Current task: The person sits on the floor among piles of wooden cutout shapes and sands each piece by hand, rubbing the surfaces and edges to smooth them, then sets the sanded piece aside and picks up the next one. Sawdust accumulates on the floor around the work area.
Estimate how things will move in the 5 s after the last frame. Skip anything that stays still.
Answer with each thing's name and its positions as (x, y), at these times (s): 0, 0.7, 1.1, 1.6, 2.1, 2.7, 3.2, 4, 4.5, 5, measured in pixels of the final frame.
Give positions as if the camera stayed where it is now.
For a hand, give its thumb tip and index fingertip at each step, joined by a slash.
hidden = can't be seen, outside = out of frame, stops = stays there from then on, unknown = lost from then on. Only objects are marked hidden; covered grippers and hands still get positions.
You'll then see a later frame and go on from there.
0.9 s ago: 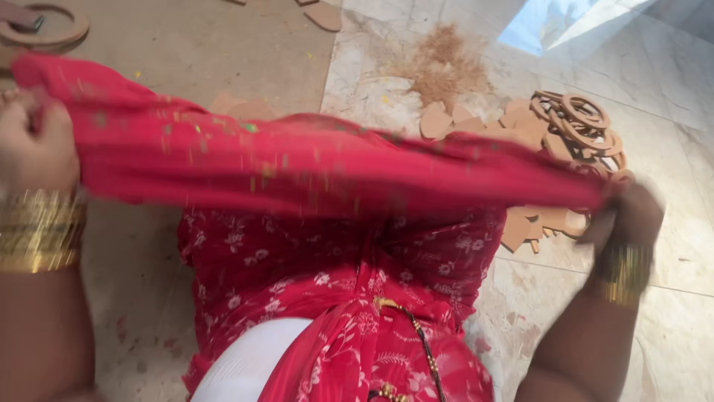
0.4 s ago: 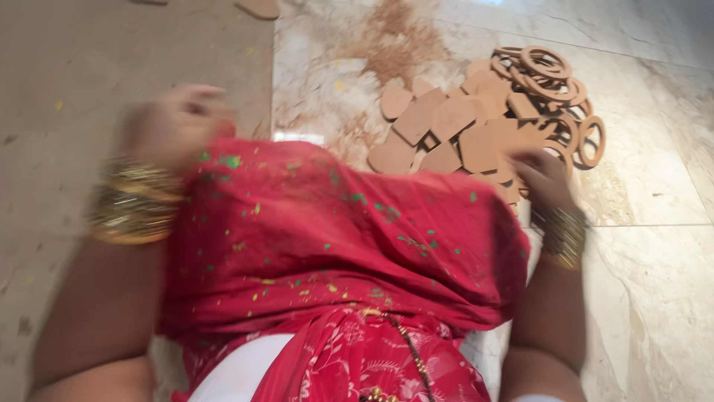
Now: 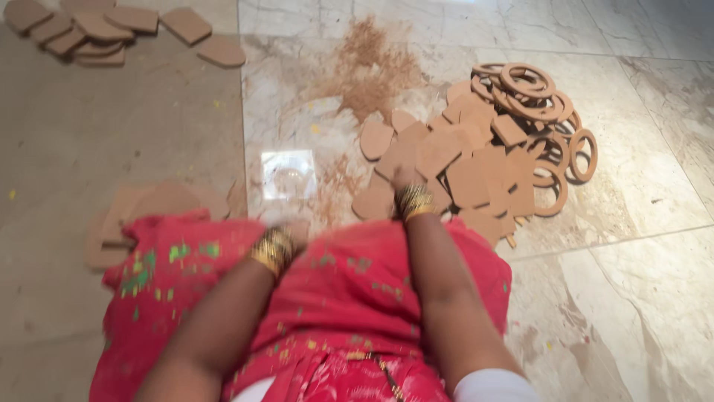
arch-shaped wooden cutout: (374, 202) (362, 209) (355, 212) (321, 202) (319, 215) (326, 211) (328, 210) (310, 228) hidden hidden
thin metal hand file: hidden hidden hidden (348, 233) (333, 225) hidden hidden hidden hidden hidden
left hand: (315, 244)/(312, 240) (333, 230)/(326, 224) (332, 229)/(316, 221) (313, 209)/(317, 216) (312, 218)/(318, 223) (316, 213)/(324, 216) (321, 213)/(333, 214) (312, 210)/(322, 218) (310, 215)/(320, 220) (312, 217)/(322, 218)
right hand: (396, 190)/(394, 183) (373, 235)/(381, 208) (367, 229)/(377, 215) (332, 212)/(334, 212) (332, 195)/(327, 189) (333, 187)/(339, 171) (342, 174)/(345, 158) (314, 202)/(314, 179) (310, 203)/(310, 182) (304, 210)/(304, 191)

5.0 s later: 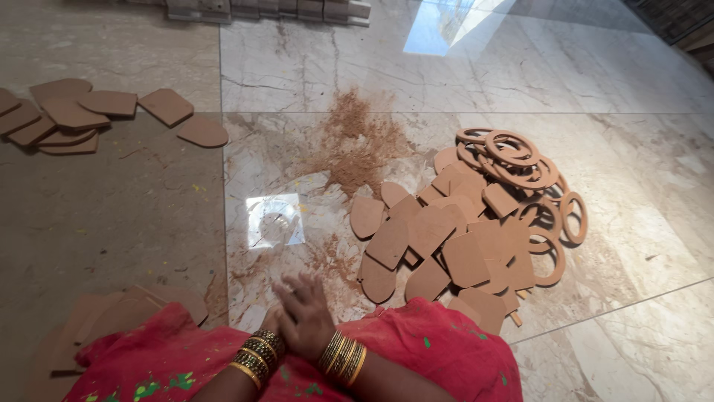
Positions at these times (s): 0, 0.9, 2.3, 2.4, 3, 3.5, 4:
arch-shaped wooden cutout: hidden (297, 320) (318, 307) (314, 306) (305, 304) (326, 306) (328, 301)
left hand: (299, 296)/(310, 294) (312, 297)/(314, 292) (305, 287)/(303, 286) (304, 282)/(302, 281) (303, 271)/(325, 283) (319, 281)/(328, 281) (319, 284)/(326, 291)
right hand: (290, 302)/(290, 279) (306, 295)/(307, 269) (329, 274)/(323, 266) (327, 277)/(321, 272) (325, 263)/(325, 247) (319, 263)/(317, 246) (327, 255)/(323, 243)

